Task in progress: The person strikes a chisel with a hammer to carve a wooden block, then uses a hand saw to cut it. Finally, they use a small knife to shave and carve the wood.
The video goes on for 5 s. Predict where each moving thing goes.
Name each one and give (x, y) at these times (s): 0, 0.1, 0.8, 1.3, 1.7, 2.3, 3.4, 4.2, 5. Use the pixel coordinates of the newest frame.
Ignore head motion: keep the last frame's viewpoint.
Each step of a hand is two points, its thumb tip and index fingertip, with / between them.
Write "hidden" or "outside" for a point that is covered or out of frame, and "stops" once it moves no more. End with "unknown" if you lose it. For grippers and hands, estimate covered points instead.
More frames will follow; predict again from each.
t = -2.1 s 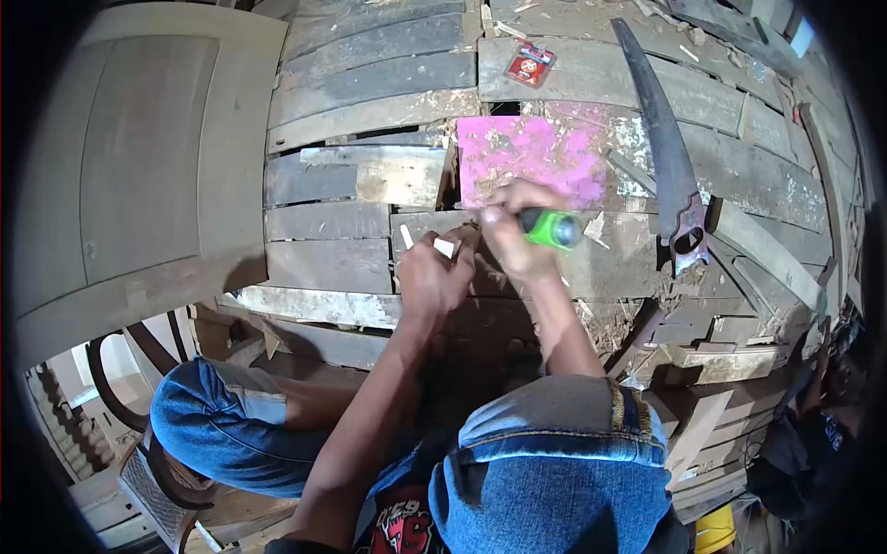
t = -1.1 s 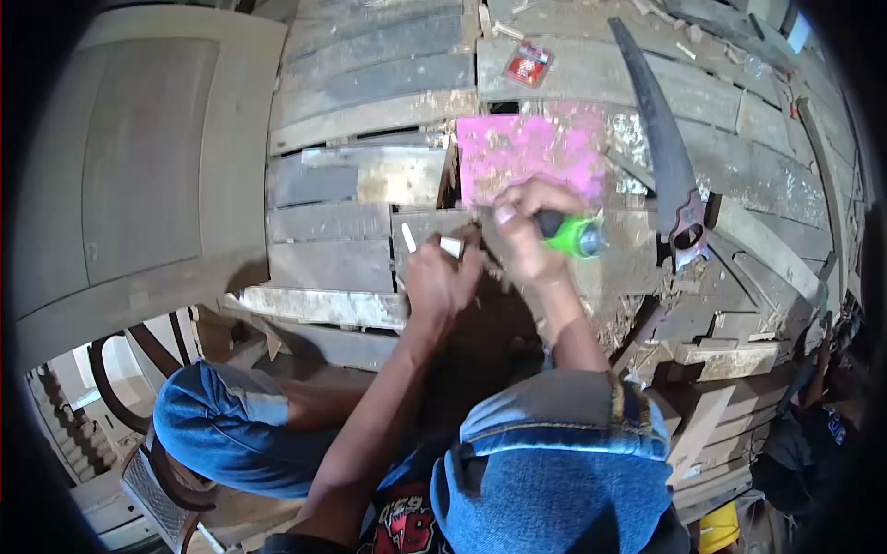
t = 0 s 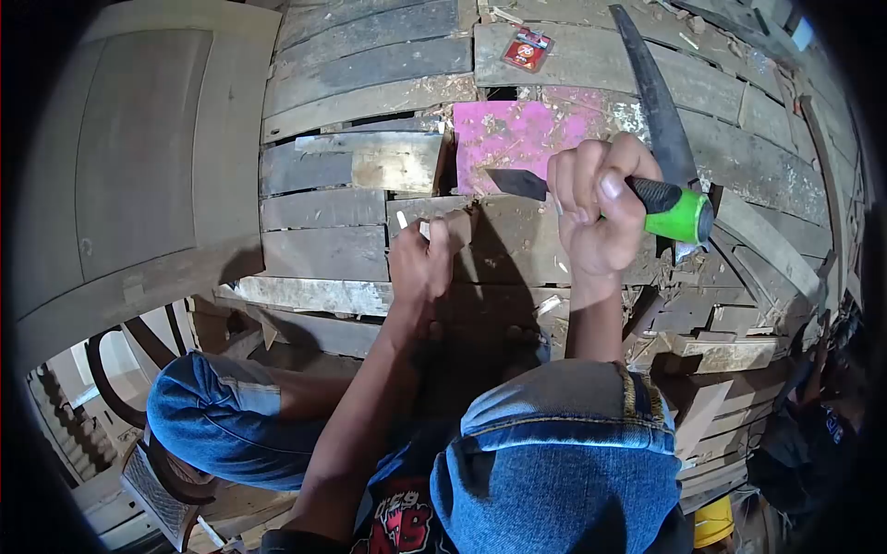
green-handled chisel: (599, 198) (583, 194) (625, 270) (625, 275) (584, 295) (516, 311) (700, 139) (463, 317) (458, 332)
small wooden block: (446, 229) (444, 230) (412, 249) (455, 274) (471, 259) (468, 261) (453, 278) (436, 263) (435, 259)
left hand: (436, 214)/(433, 245) (423, 214)/(420, 244) (395, 247)/(402, 243) (453, 279)/(458, 279) (481, 277)/(476, 275) (475, 281)/(483, 282) (441, 277)/(469, 281) (432, 273)/(432, 271) (422, 259)/(421, 272)
right hand: (593, 171)/(607, 195) (587, 152)/(590, 179) (634, 271)/(633, 267) (630, 298)/(644, 277) (584, 309)/(592, 289) (519, 324)/(515, 295) (710, 170)/(699, 138) (458, 328)/(472, 299) (456, 340)/(467, 316)

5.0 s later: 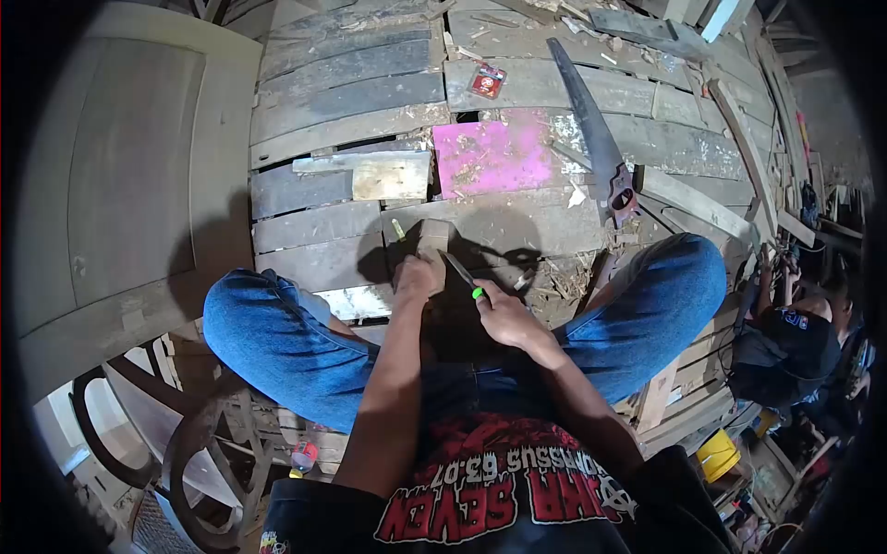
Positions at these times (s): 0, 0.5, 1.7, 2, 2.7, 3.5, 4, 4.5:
green-handled chisel: (477, 292) (472, 284) (473, 283) (471, 271) (472, 269) (476, 284) (482, 289) (476, 293)
left hand: (424, 253)/(419, 266) (419, 250)/(411, 264) (421, 249)/(411, 263) (421, 248)/(411, 263) (421, 249)/(411, 265) (420, 244)/(409, 260) (421, 248)/(410, 260) (418, 247)/(408, 245)
right hand: (479, 296)/(479, 281) (472, 287)/(474, 278) (472, 278)/(472, 271) (471, 273)/(472, 265) (469, 266)/(469, 259) (476, 293)/(481, 278) (487, 303)/(488, 284) (483, 311)/(484, 288)

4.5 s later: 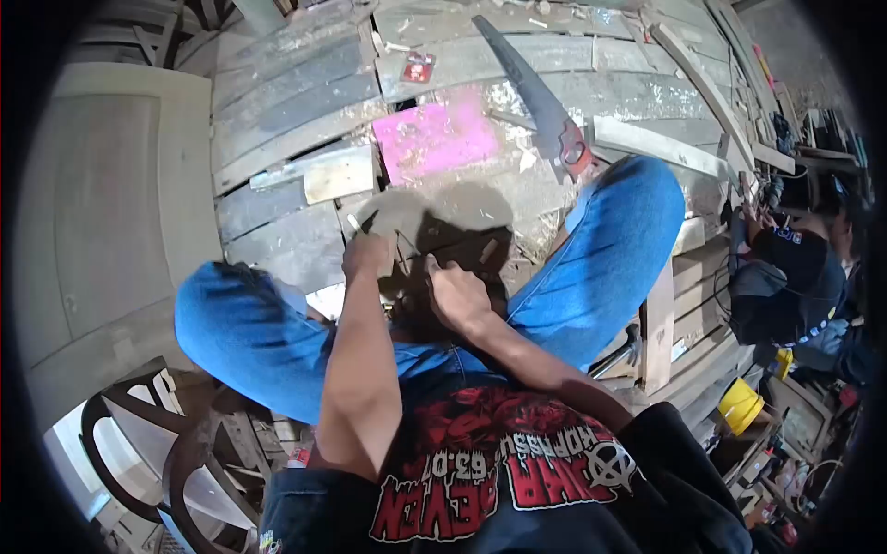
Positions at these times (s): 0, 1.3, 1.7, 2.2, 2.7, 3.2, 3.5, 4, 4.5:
green-handled chisel: (428, 266) (422, 263) (418, 261) (422, 258) (426, 255) (427, 242) (427, 247) (425, 255) (420, 248)
left hand: (376, 237)/(367, 238) (404, 251)/(375, 228) (406, 248)/(377, 230) (405, 244)/(375, 228) (407, 245)/(372, 228) (399, 235)/(370, 226) (393, 241)/(374, 231) (374, 238)/(371, 248) (375, 234)/(372, 247)
right hand: (437, 282)/(436, 260) (429, 265)/(432, 256) (422, 267)/(427, 254) (426, 264)/(430, 255) (430, 259)/(438, 270) (432, 262)/(443, 246) (442, 255)/(446, 254) (428, 264)/(436, 249) (425, 257)/(428, 244)

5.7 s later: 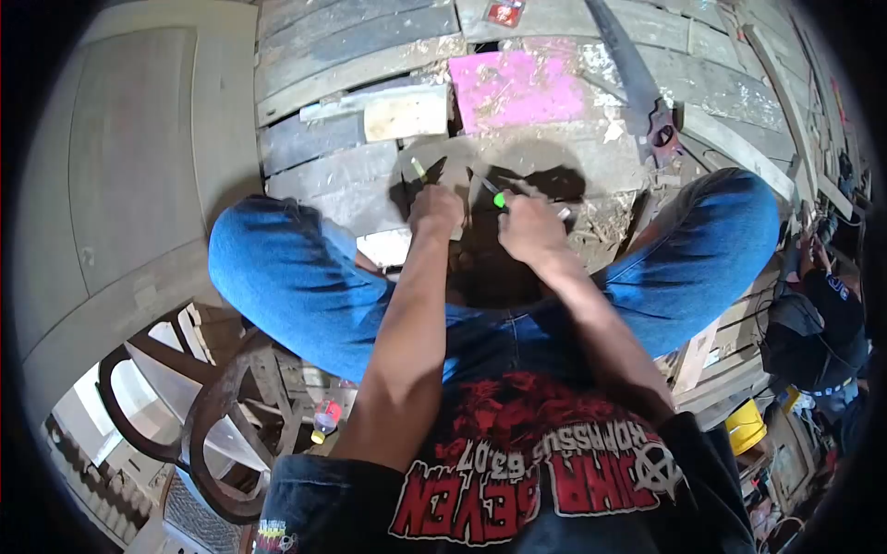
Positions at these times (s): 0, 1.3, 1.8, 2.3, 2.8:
green-handled chisel: (500, 199) (506, 221) (508, 210) (503, 198) (506, 201)
right hand: (508, 217)/(511, 205) (517, 240)/(515, 222) (518, 229)/(516, 209) (509, 217)/(512, 195) (514, 213)/(515, 194)

